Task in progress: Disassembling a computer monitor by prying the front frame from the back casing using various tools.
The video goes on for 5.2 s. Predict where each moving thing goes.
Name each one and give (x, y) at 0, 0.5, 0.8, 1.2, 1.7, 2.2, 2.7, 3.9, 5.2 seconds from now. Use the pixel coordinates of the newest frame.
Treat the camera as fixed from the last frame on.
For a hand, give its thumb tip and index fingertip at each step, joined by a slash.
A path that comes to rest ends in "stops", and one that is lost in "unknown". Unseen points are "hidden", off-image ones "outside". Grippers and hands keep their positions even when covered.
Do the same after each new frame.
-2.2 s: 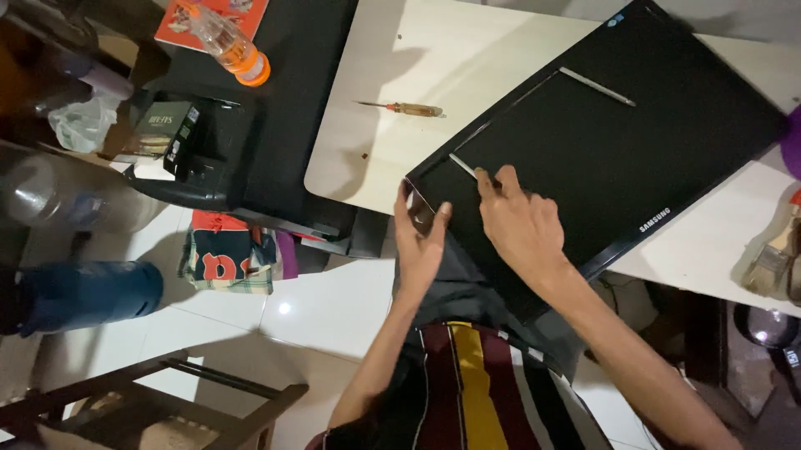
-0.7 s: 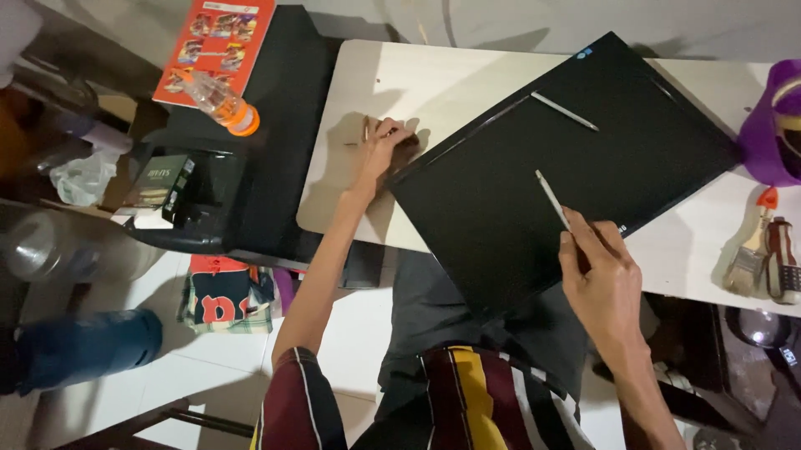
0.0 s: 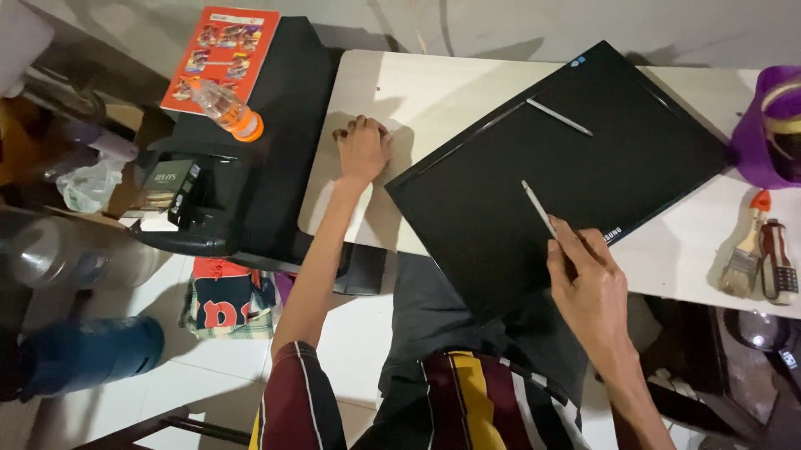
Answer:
black Samsung monitor: (558, 177) (558, 177) (558, 177) (558, 177) (555, 174) (544, 176) (540, 182) (558, 185) (550, 186)
silver metal pry tool: (539, 210) (541, 211) (539, 210) (533, 213) (593, 155) (693, 123) (692, 180) (441, 142) (437, 140)
small amber-handled screwdriver: (350, 150) (325, 151) (329, 151) (333, 152) stops
left hand: (388, 136)/(381, 133) (367, 125)/(359, 122) (364, 132)/(354, 120) (367, 140)/(352, 116) (415, 209)/(379, 184) (412, 203)/(386, 173) (401, 165)/(389, 135) (423, 126)/(420, 121) (421, 132)/(418, 126)
right hand: (555, 246)/(551, 222) (557, 248)/(552, 225) (556, 247)/(550, 223) (549, 247)/(542, 224) (603, 190)/(605, 176) (696, 144)/(704, 142) (698, 208)/(700, 219) (452, 166)/(450, 150) (448, 158)/(445, 142)

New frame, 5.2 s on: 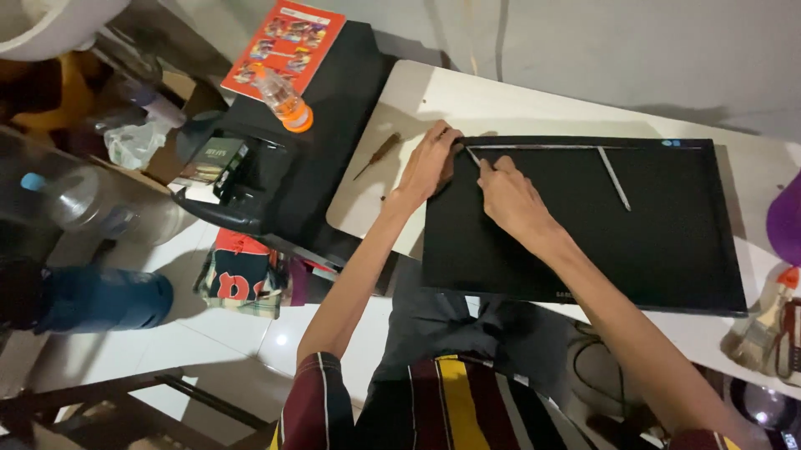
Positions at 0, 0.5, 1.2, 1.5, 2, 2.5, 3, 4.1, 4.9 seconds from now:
right hand: (483, 178)/(483, 162) (482, 180)/(483, 164) (482, 174)/(481, 175) (492, 183)/(482, 164) (495, 179)/(483, 169) (479, 172)/(482, 178) (483, 179)/(480, 165) stops

